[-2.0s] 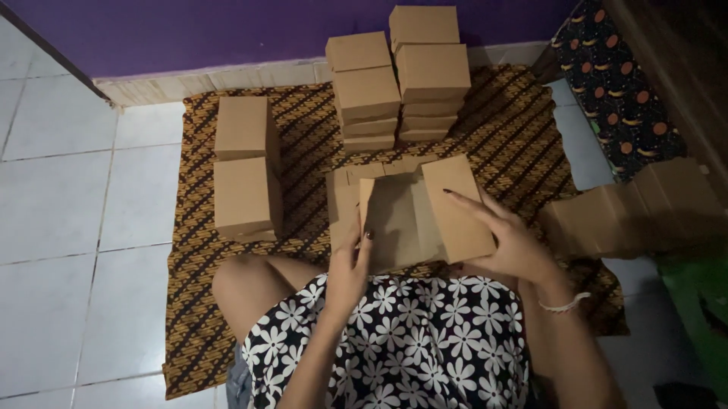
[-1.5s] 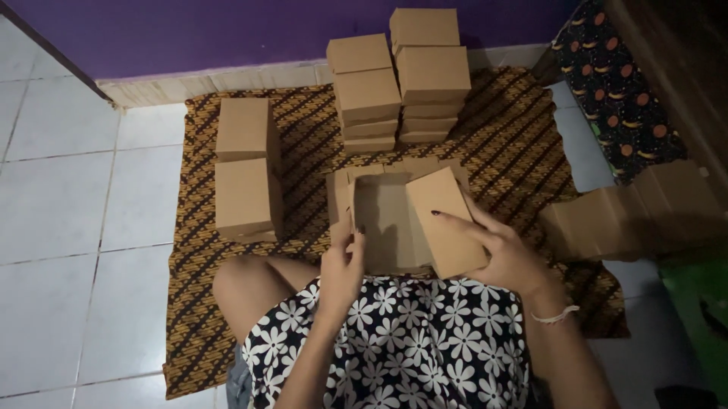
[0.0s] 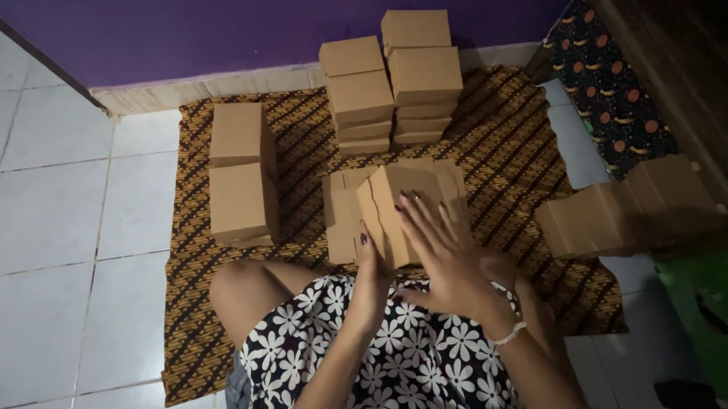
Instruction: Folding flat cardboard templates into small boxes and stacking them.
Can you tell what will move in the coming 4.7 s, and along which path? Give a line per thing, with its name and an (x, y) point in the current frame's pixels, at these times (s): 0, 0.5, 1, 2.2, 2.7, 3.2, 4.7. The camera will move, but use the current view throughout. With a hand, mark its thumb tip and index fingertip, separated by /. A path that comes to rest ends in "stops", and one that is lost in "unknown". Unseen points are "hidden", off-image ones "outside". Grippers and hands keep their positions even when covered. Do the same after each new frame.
folded brown cardboard box: (398, 216) (414, 222) (408, 244) (355, 267) (332, 99) (341, 52) (347, 51)
left hand: (370, 231)/(370, 220) (395, 269)/(383, 227) (392, 273)/(361, 247) (296, 283)/(297, 254) (290, 262)/(320, 265) (302, 276)/(318, 270) (309, 278)/(323, 268)
right hand: (394, 290)/(400, 208) (410, 286)/(434, 219) (463, 270)/(464, 266) (386, 282)/(379, 267) (351, 117)/(348, 117) (348, 57)/(355, 74) (331, 56)/(319, 71)

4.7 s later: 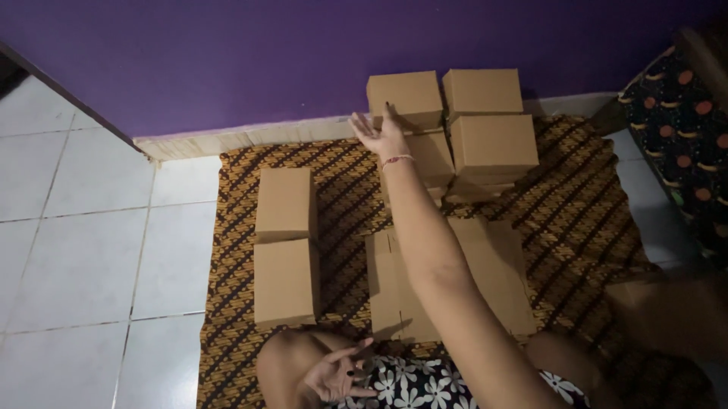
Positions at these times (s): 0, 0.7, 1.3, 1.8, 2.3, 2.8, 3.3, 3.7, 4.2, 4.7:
folded brown cardboard box: (405, 99) (416, 89) stops
die-cut cardboard box template: (448, 281) (448, 281) (448, 281) (448, 281) (459, 282) (461, 284) (481, 285) (486, 290) (482, 290) (477, 284)
left hand: (354, 349)/(368, 338) (351, 343)/(368, 333) (348, 342)/(367, 341) (362, 352)/(379, 351) (362, 351)/(381, 351) (366, 353)/(385, 351) (367, 351)/(386, 348) stops
right hand: (389, 106)/(372, 118) (374, 246)/(372, 227) (495, 293)/(510, 283) (506, 290)/(536, 285) (503, 291)/(533, 284) (506, 296)/(532, 286) (535, 296)/(544, 283) (542, 300)/(550, 276) (536, 303)/(529, 273) (542, 335)/(539, 326)

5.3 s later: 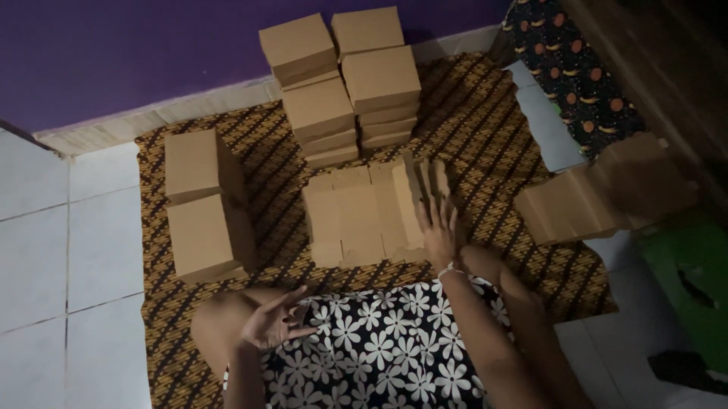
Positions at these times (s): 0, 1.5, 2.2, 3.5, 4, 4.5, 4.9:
die-cut cardboard box template: (375, 212) (334, 235) (365, 264) (334, 245) (341, 256) stops
left hand: (285, 295)/(306, 288) (310, 265)/(306, 224) (305, 297)/(299, 254) (328, 274)/(322, 264) (348, 292)/(343, 265) stops
right hand: (429, 227)/(421, 201) (317, 364)/(312, 321) (397, 243)/(390, 228) (368, 270)/(368, 259) stops

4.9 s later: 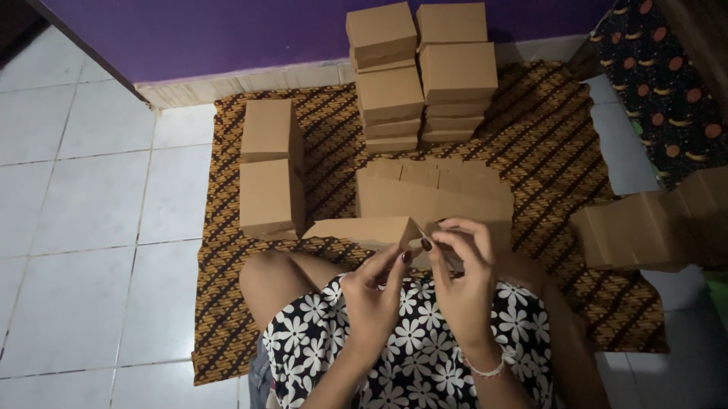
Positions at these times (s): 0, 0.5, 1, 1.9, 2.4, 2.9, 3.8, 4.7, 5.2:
die-cut cardboard box template: (396, 234) (392, 226) (389, 225) (429, 236) (466, 223) (427, 232) (453, 244) stops
left hand: (405, 264)/(403, 242) (400, 265)/(401, 238) (404, 270)/(407, 239) (414, 266)/(420, 264) (474, 339)/(477, 306) (445, 272)/(448, 267) (472, 298)/(476, 305) (480, 287)/(484, 291) (479, 281)/(482, 284)
right hand: (428, 251)/(432, 236) (417, 257)/(420, 246) (412, 256)/(416, 246) (451, 273)/(468, 242) (482, 271)/(552, 204) (433, 313)/(479, 277) (504, 284)/(501, 285) (491, 282)/(496, 281) (490, 276)/(496, 274)

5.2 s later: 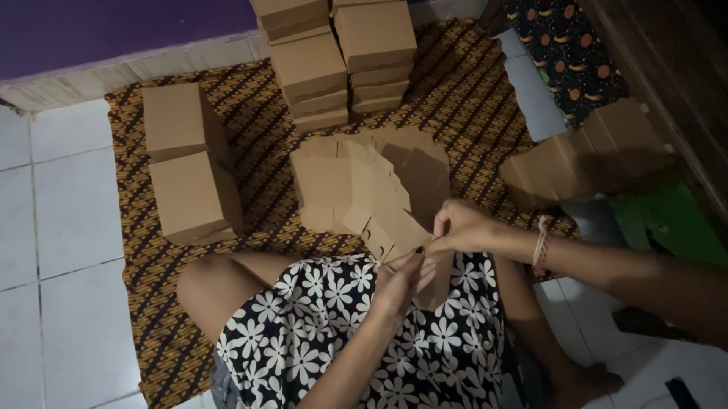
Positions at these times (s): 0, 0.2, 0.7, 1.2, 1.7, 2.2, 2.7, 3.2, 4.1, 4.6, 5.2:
die-cut cardboard box template: (392, 220) (393, 220) (394, 218) (397, 220) (394, 221) (394, 225) (392, 218) (387, 218) (377, 231) (385, 227) (381, 193)
left hand: (424, 252)/(428, 254) (425, 261)/(429, 253) (428, 261)/(424, 251) (428, 255)/(425, 244) (419, 253)/(422, 242) (416, 247)/(419, 238) (409, 244)/(411, 236) (409, 236)/(411, 230) (400, 231)/(404, 231) (374, 241)/(381, 232) (341, 241)/(349, 234)
right hand: (433, 245)/(439, 241) (430, 243)/(438, 237) (429, 245)/(439, 239) (425, 238)/(443, 234) (420, 240)/(434, 238) (424, 237)/(432, 232) (416, 216)/(419, 218) (411, 223)/(414, 225) (408, 225)/(402, 220) (450, 211)/(426, 185) (471, 199)/(476, 193)

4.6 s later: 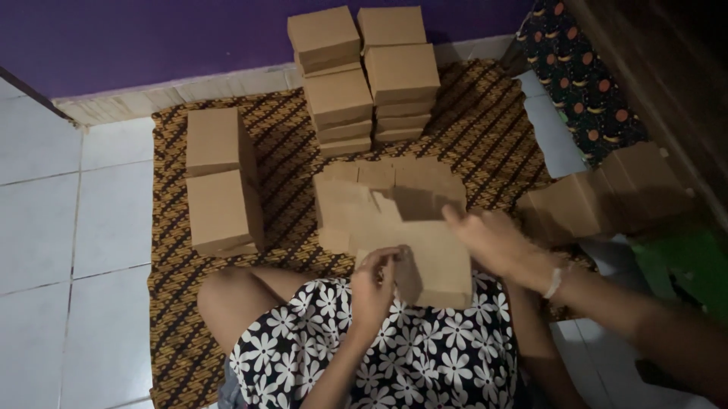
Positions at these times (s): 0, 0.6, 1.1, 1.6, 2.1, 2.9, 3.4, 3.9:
die-cut cardboard box template: (403, 247) (400, 214) (357, 198) (374, 196) (375, 240) (337, 228) (420, 213) (399, 258)
left hand: (391, 259)/(398, 251) (359, 257)/(367, 252) (336, 259)/(334, 251) (340, 270)/(311, 251) (358, 253)/(363, 252) (382, 274)/(392, 275) (419, 305)/(431, 310) (393, 254)/(378, 267)
right hand: (468, 236)/(444, 209) (489, 225)/(494, 220) (466, 236)/(462, 216) (443, 228)/(438, 211) (432, 245)/(413, 232) (414, 266)/(412, 251) (441, 241)/(436, 231) (425, 272)/(413, 260)

